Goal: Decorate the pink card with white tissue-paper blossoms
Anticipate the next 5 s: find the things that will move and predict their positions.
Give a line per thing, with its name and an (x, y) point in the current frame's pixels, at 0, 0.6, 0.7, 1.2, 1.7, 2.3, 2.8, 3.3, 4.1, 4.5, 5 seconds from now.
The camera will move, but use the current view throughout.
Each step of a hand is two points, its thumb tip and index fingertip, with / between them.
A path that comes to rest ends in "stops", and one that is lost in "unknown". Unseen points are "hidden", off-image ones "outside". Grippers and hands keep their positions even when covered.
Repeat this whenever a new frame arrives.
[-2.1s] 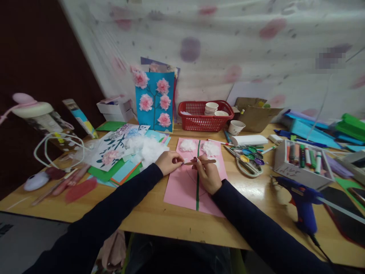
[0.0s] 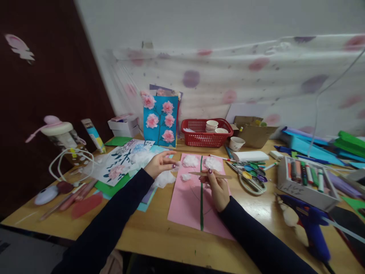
white tissue-paper petal: (175, 164) (184, 177) (184, 178) (186, 178) (187, 183) (189, 182) (188, 184) (188, 184) (187, 178) (186, 175) (191, 175)
left hand: (175, 167)/(175, 153) (185, 180)/(184, 166) (185, 182)/(184, 166) (186, 178)/(183, 163) (189, 185)/(188, 167) (188, 187)/(188, 169) (189, 187)/(189, 170) (190, 188)/(190, 171) (189, 182)/(186, 167) (186, 174)/(180, 162) (192, 178)/(191, 163)
right hand: (210, 170)/(202, 173) (207, 173)/(199, 178) (206, 173)/(199, 178) (208, 172)/(201, 177) (205, 175)/(198, 180) (213, 171)/(206, 176) (209, 173)/(202, 179) stops

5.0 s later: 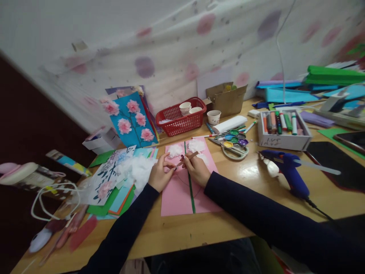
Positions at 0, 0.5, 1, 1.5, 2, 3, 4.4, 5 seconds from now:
white tissue-paper petal: hidden hidden hidden hidden hidden (144, 165) (151, 158) (173, 169)
left hand: (175, 168)/(171, 154) (175, 166)/(170, 152) (175, 166)/(171, 153) (159, 175)/(164, 157) (155, 173)/(163, 158) (145, 167)/(148, 165) (146, 161)/(148, 156) (165, 179)/(173, 168)

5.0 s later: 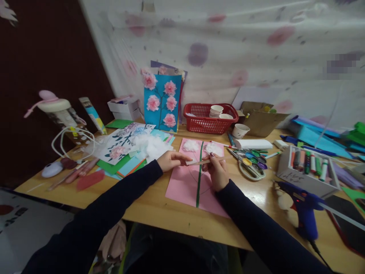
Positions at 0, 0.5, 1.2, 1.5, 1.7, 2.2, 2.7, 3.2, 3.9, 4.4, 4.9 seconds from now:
rose-gold tweezers: (207, 161) (209, 160) (206, 161) (206, 162) (206, 163) (207, 161) (205, 161) (199, 161) (202, 162) (199, 162) (198, 162)
white tissue-paper petal: (192, 161) (189, 163) (190, 161) (189, 167) (188, 169) (189, 166) (186, 162) stops
left hand: (180, 167)/(191, 161) (190, 165)/(187, 164) (189, 164)/(186, 153) (189, 170)/(189, 154) (190, 172)/(190, 155) (189, 168)/(189, 155) (182, 161)/(180, 148) (182, 164)/(181, 150) stops
right hand: (210, 154)/(204, 161) (212, 154)/(207, 159) (212, 153)/(206, 159) (207, 156)/(202, 162) (207, 156)/(201, 163) (209, 154)/(203, 161) (202, 157)/(196, 162) (195, 159)/(191, 163) (198, 159)/(193, 163) (194, 160)/(190, 163) (194, 159)/(191, 164)

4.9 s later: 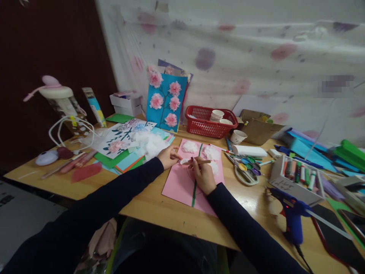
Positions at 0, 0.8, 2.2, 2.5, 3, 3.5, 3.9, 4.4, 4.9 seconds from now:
rose-gold tweezers: (197, 162) (198, 164) (209, 160) (209, 161) (211, 160) (208, 162) (208, 166) stops
white tissue-paper petal: hidden hidden hidden (161, 145) (172, 140) (189, 163) (189, 169) (191, 171) (191, 175)
left hand: (179, 162)/(180, 150) (179, 161)/(182, 161) (156, 136)/(156, 135) (162, 148)/(162, 147) (172, 146)/(169, 141) (187, 169)/(189, 156) (191, 171)/(189, 166) (193, 170)/(191, 169) (195, 176)/(194, 174)
right hand: (193, 159)/(190, 164) (195, 160)/(191, 164) (210, 155)/(202, 161) (209, 156)/(201, 161) (211, 155)/(203, 160) (213, 155)/(206, 161) (213, 156)/(205, 164) (215, 156)/(208, 166) (209, 158)/(202, 168)

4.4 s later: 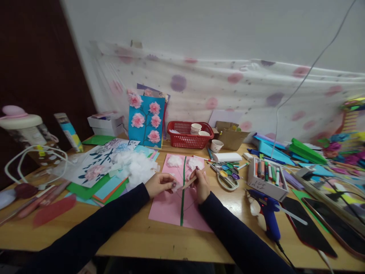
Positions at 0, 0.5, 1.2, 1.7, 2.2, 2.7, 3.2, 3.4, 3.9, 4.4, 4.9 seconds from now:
rose-gold tweezers: (190, 181) (191, 181) (191, 178) (192, 178) (192, 180) (191, 179) (192, 177) (194, 173) (202, 166) (205, 169) (197, 174)
white tissue-paper petal: (176, 186) (177, 191) (177, 190) (179, 190) (179, 192) (177, 191) (177, 186) (171, 173) (181, 175) stops
left hand: (177, 185)/(177, 184) (180, 192)/(179, 189) (180, 193)/(182, 189) (179, 192)/(180, 186) (179, 193)/(181, 187) (180, 193)/(181, 192) (178, 189)/(179, 183) (171, 176)/(169, 170) (166, 170)/(166, 166) (184, 176)/(183, 178) (180, 178)/(179, 173)
right hand: (196, 168)/(191, 178) (191, 170)/(186, 182) (193, 169)/(186, 179) (196, 168)/(189, 178) (197, 167)/(192, 178) (193, 169)/(187, 180) (193, 169)/(186, 178) (195, 167)/(188, 174) (201, 163)/(195, 167) (206, 163)/(196, 168) (201, 165)/(193, 173)

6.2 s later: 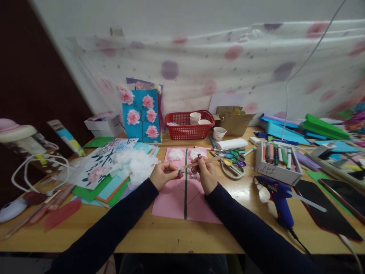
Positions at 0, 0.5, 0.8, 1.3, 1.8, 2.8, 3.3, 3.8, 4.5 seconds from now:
rose-gold tweezers: (198, 163) (201, 162) (194, 165) (189, 166) (190, 166) (191, 166) (189, 166) stops
white tissue-paper petal: (182, 169) (178, 166) (174, 167) (175, 167) (175, 166) (177, 171) (176, 171) (176, 171) (172, 171)
left hand: (182, 172)/(176, 172) (175, 167)/(174, 163) (173, 166)/(170, 160) (174, 165)/(170, 162) (176, 165)/(173, 161) (176, 170)/(178, 168) (175, 169)/(177, 168) (175, 170)/(177, 168) (165, 169)/(174, 165)
right hand: (199, 156)/(193, 164) (201, 154)/(197, 161) (191, 159)/(188, 167) (185, 163)/(183, 169) (186, 163)/(184, 169) (187, 162)/(184, 169) (184, 163)/(183, 171) stops

